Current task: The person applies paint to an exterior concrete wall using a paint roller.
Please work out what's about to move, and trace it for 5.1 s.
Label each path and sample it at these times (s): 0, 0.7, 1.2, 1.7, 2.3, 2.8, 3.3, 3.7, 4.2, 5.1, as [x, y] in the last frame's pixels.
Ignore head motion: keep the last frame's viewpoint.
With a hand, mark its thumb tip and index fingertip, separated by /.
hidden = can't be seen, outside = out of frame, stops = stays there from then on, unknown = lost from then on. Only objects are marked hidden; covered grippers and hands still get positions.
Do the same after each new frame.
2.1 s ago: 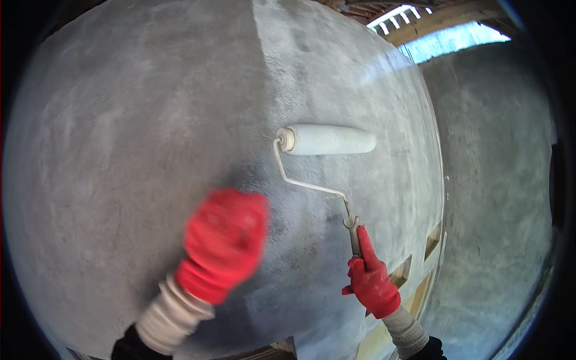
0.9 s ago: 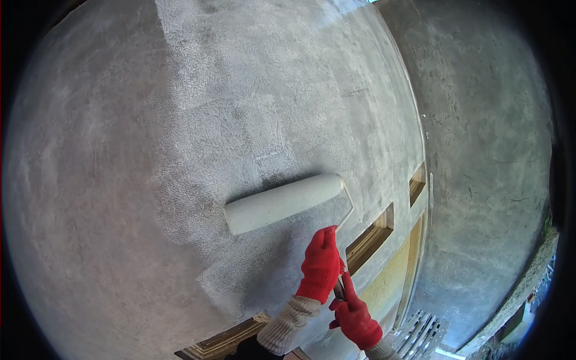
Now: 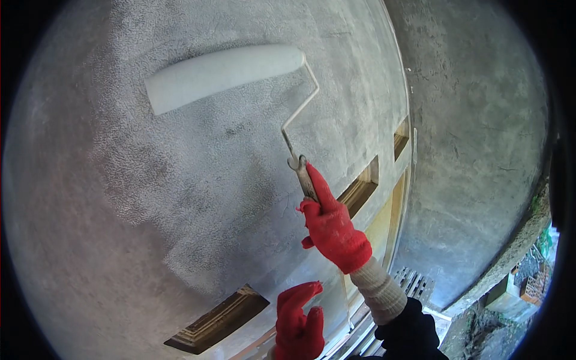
white paint roller: [225, 74] [281, 207] [282, 215] [302, 270] [398, 256] [396, 223] [407, 213] [401, 206] [384, 215] [409, 160]
left hand: [317, 308]/[311, 286] [289, 320]/[289, 306] [282, 325]/[279, 312] [344, 287]/[351, 291] [419, 272]/[421, 273] [411, 255]/[407, 250] [410, 250]/[405, 249] [404, 243]/[399, 239] [396, 251]/[394, 249] [406, 221]/[399, 216]
right hand: [308, 211]/[311, 177] [321, 282]/[326, 259] [321, 289]/[327, 274] [336, 329]/[337, 322] [400, 303]/[400, 302] [402, 282]/[398, 286] [412, 259]/[406, 268] [409, 249]/[404, 257] [404, 254]/[400, 264] [414, 196]/[410, 205]

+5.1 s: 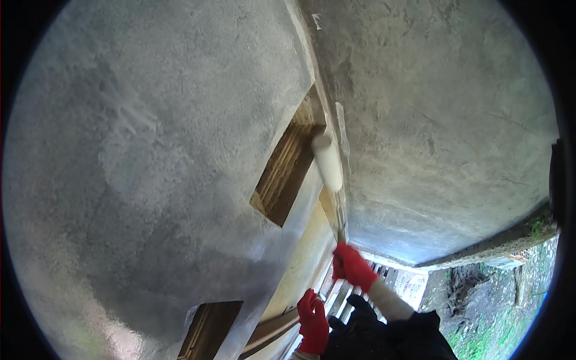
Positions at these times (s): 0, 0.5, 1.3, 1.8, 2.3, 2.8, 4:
white paint roller: [328, 163] [339, 137] [318, 219] [281, 192] [287, 174] [277, 201] [291, 173]
left hand: [321, 299]/[311, 289] [318, 284]/[309, 275] [360, 255]/[352, 242] [328, 292]/[307, 273] [310, 305]/[301, 292] [318, 286]/[311, 272] [353, 194]/[363, 206]
right hand: [339, 243]/[334, 255] [348, 209]/[347, 217] [364, 293]/[365, 274] [341, 276]/[335, 274] [338, 266]/[332, 266] [338, 255]/[338, 256] [357, 235]/[352, 229]

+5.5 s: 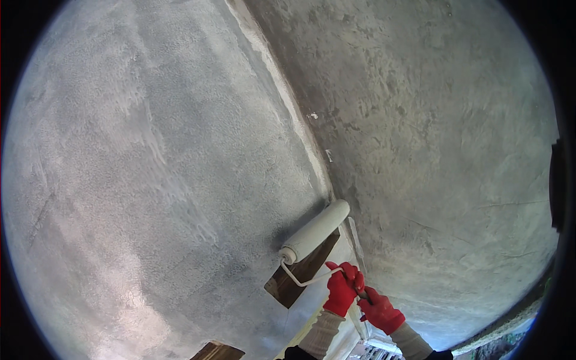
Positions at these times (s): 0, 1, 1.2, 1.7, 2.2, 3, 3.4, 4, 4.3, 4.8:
white paint roller: [315, 231] [282, 176] [273, 139] [263, 129] [309, 224] [231, 62] [280, 142] [258, 103] outside [221, 36]
left hand: [335, 264]/[349, 276] [336, 271]/[329, 260] [335, 271]/[329, 260] [336, 286]/[330, 271] [350, 314]/[346, 299] [322, 294]/[315, 279] [316, 232]/[311, 219] [310, 167]/[306, 159] [287, 200]/[273, 179] [271, 279]/[266, 254]
right hand: [360, 301]/[360, 287] [345, 252]/[348, 250] [335, 228]/[339, 230] [331, 215]/[336, 218] [349, 283]/[354, 284] [294, 162]/[302, 154] [332, 221]/[335, 221] [332, 200]/[332, 176] [272, 62]/[264, 43] [294, 110]/[295, 85]

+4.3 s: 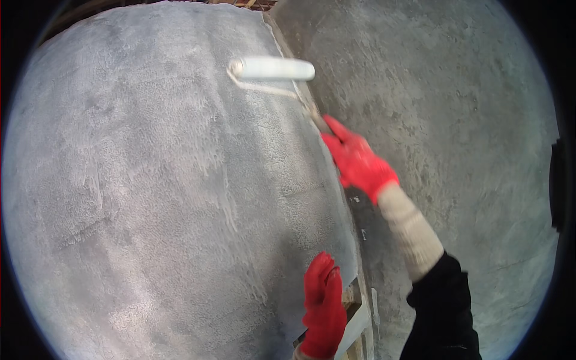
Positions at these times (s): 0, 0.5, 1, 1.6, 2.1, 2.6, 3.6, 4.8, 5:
white paint roller: [273, 68] [288, 115] [251, 61] [237, 38] [228, 19] [265, 98] [317, 311] [306, 281] [230, 164]
left hand: [336, 272]/[324, 254] [315, 334]/[312, 314] outside/[209, 343] [163, 330]/[156, 305] [184, 336]/[178, 314] [254, 341]/[256, 326] [348, 340]/[352, 348] [346, 326]/[345, 325] [321, 293]/[301, 276]
right hand: [332, 153]/[325, 132] [344, 196]/[346, 172] [301, 129]/[305, 110] [288, 94]/[279, 75] [256, 61]/[258, 46] [306, 215]/[307, 187] outside/[352, 341] [350, 350]/[352, 333] [312, 280]/[308, 257]

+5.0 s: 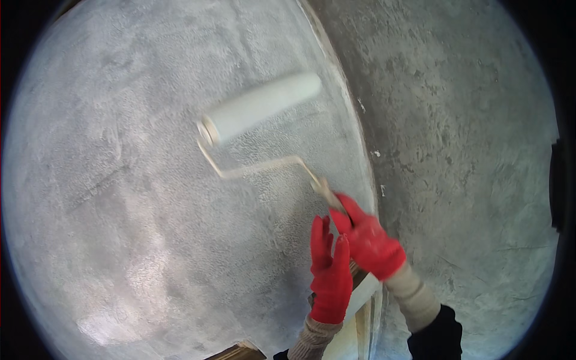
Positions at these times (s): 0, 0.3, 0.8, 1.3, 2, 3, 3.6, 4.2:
white paint roller: [261, 107] [281, 146] [313, 218] [242, 1] outside [266, 99] [255, 75] [290, 231]
left hand: [345, 242]/[326, 224] [331, 278]/[315, 262] [350, 289]/[341, 279] [322, 301]/[307, 274] [262, 323]/[251, 299] [248, 349]/[246, 330] [305, 351]/[306, 331] [330, 355]/[316, 338]
right hand: [339, 228]/[335, 203] [334, 261]/[336, 239] [350, 319]/[355, 295] [294, 84]/[296, 70] [250, 11]/[258, 3] [318, 220]/[319, 197] [296, 217]/[305, 183] [325, 328]/[332, 306]

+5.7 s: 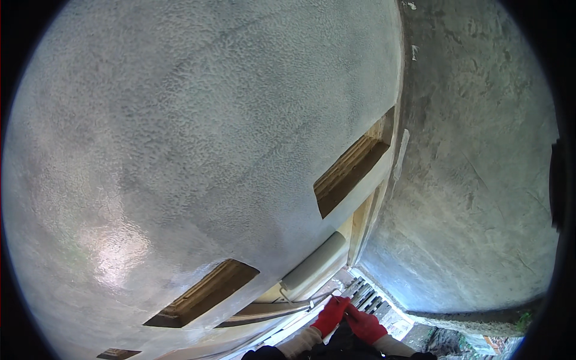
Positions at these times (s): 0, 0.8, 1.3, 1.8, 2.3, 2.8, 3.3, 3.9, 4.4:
white paint roller: [314, 261] [222, 162] [256, 177] hidden hidden hidden hidden hidden hidden
left hand: [345, 299]/[344, 300] [311, 264]/[315, 257] [313, 269]/[308, 253] [254, 308]/[242, 287] [235, 329]/[222, 309] [217, 321]/[203, 299] [202, 328]/[188, 301] [159, 330]/[149, 306] [146, 320]/[139, 301]
right hand: [347, 318]/[346, 304] [308, 289]/[307, 266] [315, 309]/[320, 282] unknown

